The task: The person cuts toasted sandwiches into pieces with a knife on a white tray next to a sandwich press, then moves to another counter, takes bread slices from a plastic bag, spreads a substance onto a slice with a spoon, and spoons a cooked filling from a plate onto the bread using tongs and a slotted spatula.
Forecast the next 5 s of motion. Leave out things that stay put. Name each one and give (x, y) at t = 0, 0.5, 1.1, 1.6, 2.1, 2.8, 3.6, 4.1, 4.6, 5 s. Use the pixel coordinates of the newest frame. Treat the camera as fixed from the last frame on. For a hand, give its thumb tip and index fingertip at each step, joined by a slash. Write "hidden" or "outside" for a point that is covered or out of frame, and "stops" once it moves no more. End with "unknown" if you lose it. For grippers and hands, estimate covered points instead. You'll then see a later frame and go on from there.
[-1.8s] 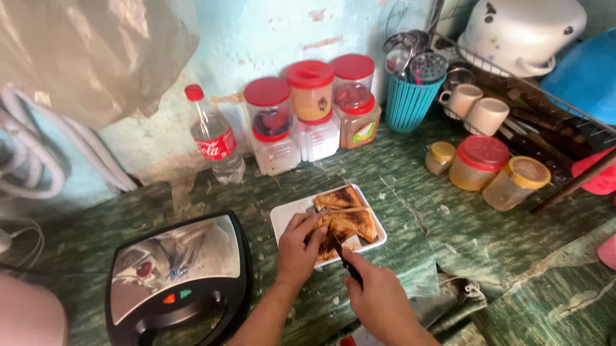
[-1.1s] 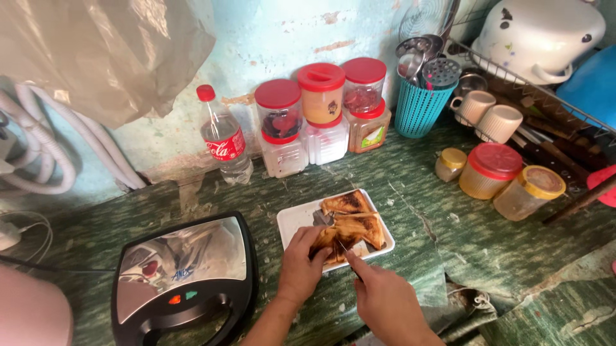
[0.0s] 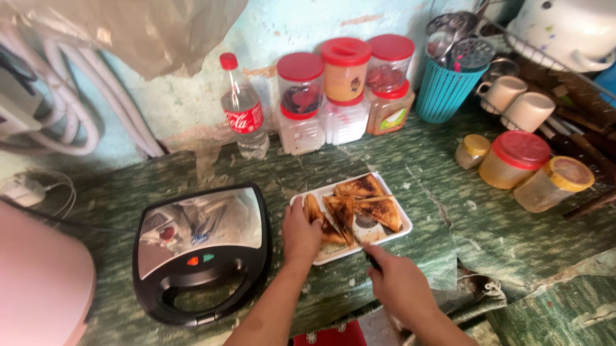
black-handled knife: (366, 250) (366, 251) (366, 246) (410, 231) (421, 217) (454, 196) stops
toasted sandwich triangle: (361, 187) (361, 187) (361, 187) (361, 187) (361, 187) (352, 185) (370, 187) (353, 188) (340, 187) (355, 188)
toasted sandwich triangle: (382, 211) (382, 211) (382, 211) (382, 211) (382, 211) (382, 211) (382, 211) (360, 211) (371, 211) (371, 211)
left hand: (318, 221)/(300, 199) (335, 239)/(336, 228) (331, 239)/(333, 232) (331, 231)/(319, 207) (327, 250)/(326, 236) (349, 271)/(339, 251) (341, 264)/(335, 249) (340, 263)/(332, 248) (336, 271)/(330, 254) (363, 252)/(352, 229)
right hand: (369, 272)/(364, 244) (383, 280)/(378, 255) (405, 271)/(379, 253) (427, 261)/(417, 234) (425, 240)/(425, 216) (359, 191)/(375, 183) (383, 192)/(407, 197) (362, 226)/(375, 200) (359, 198)/(371, 185) (384, 189)/(380, 176)

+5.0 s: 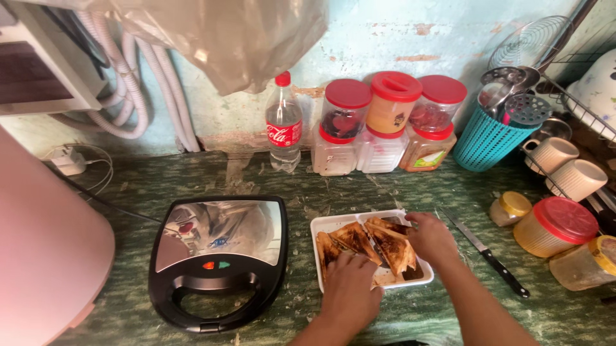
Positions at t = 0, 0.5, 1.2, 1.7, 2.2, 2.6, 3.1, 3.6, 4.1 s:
toasted sandwich triangle: (329, 252) (329, 252) (329, 252) (329, 252) (329, 252) (329, 252) (350, 269) (365, 259) (377, 250)
toasted sandwich triangle: (354, 239) (354, 239) (354, 239) (354, 239) (359, 231) (384, 237) (384, 253) (389, 248) (389, 248)
toasted sandwich triangle: (392, 230) (423, 225) (417, 232) stops
toasted sandwich triangle: (394, 250) (403, 242) (404, 239) (406, 244) (408, 250) (411, 257) stops
left hand: (382, 293)/(372, 266) (407, 277)/(387, 243) (399, 260)/(384, 240) (403, 272)/(393, 247) (419, 287)/(398, 250) (419, 283)/(399, 256) (350, 243)/(344, 229) (334, 236)/(331, 229) (370, 261)/(367, 245)
right hand: (408, 229)/(406, 214) (424, 240)/(425, 234) (428, 240)/(431, 229) (380, 232)/(384, 217) (362, 232)/(370, 224) (387, 235)/(397, 233) (388, 236)/(389, 227) (330, 278)/(332, 258) (389, 247)/(394, 244)

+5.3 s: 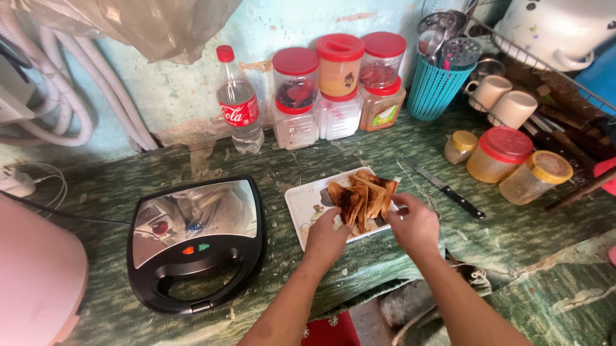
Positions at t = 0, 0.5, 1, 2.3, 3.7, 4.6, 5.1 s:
toasted sandwich triangle: (346, 203) (343, 206) (343, 204) (343, 197) (345, 190) (346, 196) (346, 196)
toasted sandwich triangle: (360, 199) (356, 197) (356, 194) (354, 191) stops
toasted sandwich triangle: (381, 188) (367, 173) (370, 167) (376, 181) (371, 172) (376, 180) (376, 180)
toasted sandwich triangle: (372, 196) (366, 190) (367, 184) (366, 186) (365, 180) (369, 189) (369, 189)
left hand: (348, 226)/(336, 209) (353, 223)/(334, 197) (355, 218)/(335, 194) (354, 219)/(336, 197) (351, 214)/(340, 203) (385, 180)/(370, 165) (375, 234)/(368, 219)
right hand: (389, 211)/(393, 195) (372, 203)/(363, 183) (367, 212)/(355, 190) (383, 197)/(381, 179) (379, 190)/(376, 164) (392, 169)/(386, 157) (408, 167)/(400, 148)

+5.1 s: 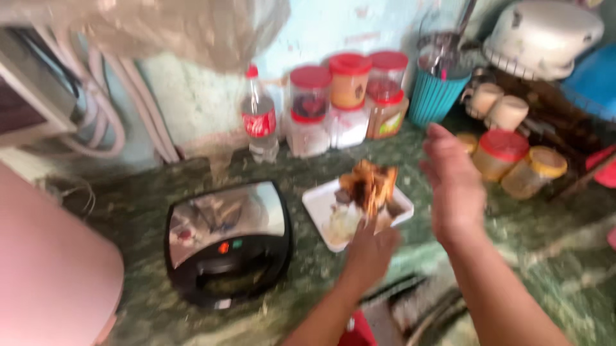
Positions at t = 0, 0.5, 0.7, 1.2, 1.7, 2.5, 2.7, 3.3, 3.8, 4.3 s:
left hand: (400, 220)/(389, 210) (376, 197)/(377, 184) (389, 203)/(391, 156) outside/(474, 272) outside unknown
right hand: (427, 158)/(418, 144) (417, 191)/(400, 169) (395, 257)/(399, 221) outside/(442, 324) outside unknown

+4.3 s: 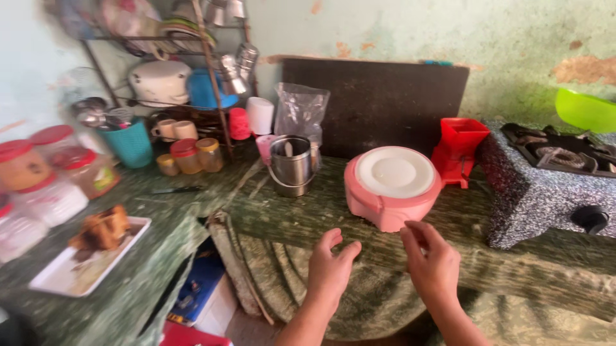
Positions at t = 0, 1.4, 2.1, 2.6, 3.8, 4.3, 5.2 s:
pink casserole with white lid: (392, 186) (479, 100) (572, 112) (595, 139) (595, 139) hidden hidden
green plastic bowl: (587, 111) (587, 111) outside (593, 44) (462, 114) (475, 117) hidden
red plastic hand grinder: (457, 152) (457, 152) (457, 152) (457, 152) (439, 164) (453, 170) hidden
left hand: (358, 246)/(339, 235) (438, 105)/(433, 117) (516, 93)/(504, 104) (497, 95)/(476, 117) (444, 167)/(433, 147) (450, 179)/(430, 155) (270, 156)/(274, 165)
right hand: (405, 231)/(411, 223) (555, 59)/(552, 66) outside outside (477, 122)/(477, 116) (459, 131)/(462, 116) (281, 147)/(271, 143)

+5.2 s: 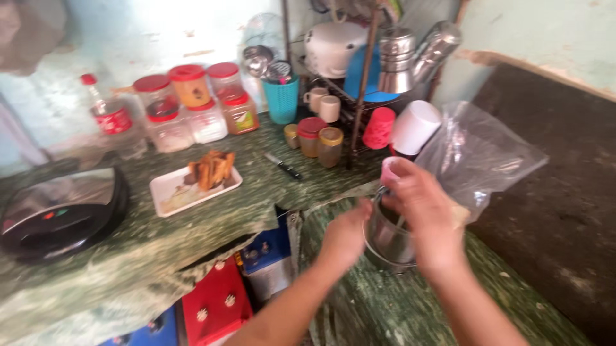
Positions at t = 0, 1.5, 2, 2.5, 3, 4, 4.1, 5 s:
black-handled knife: (282, 165) (289, 87) (271, 157) (276, 160) stops
round red-lidded jar of yellow spice: (311, 136) (311, 136) (311, 136) (311, 136) (321, 131) (311, 116) (319, 112) outside
tall yellow-lidded jar: (330, 147) (330, 147) (330, 147) (330, 147) (333, 135) (339, 132) (353, 132) outside
left hand: (377, 196)/(380, 205) (245, 79)/(251, 79) (269, 119)/(270, 133) (324, 179)/(336, 161) (322, 135)/(310, 109) (305, 126)/(307, 87) (312, 125)/(316, 81) outside
right hand: (400, 193)/(394, 175) (300, 102)/(303, 91) (280, 162)/(282, 156) (340, 150)/(342, 148) (327, 135)/(342, 115) (324, 136)/(340, 111) (334, 138)/(353, 110) outside

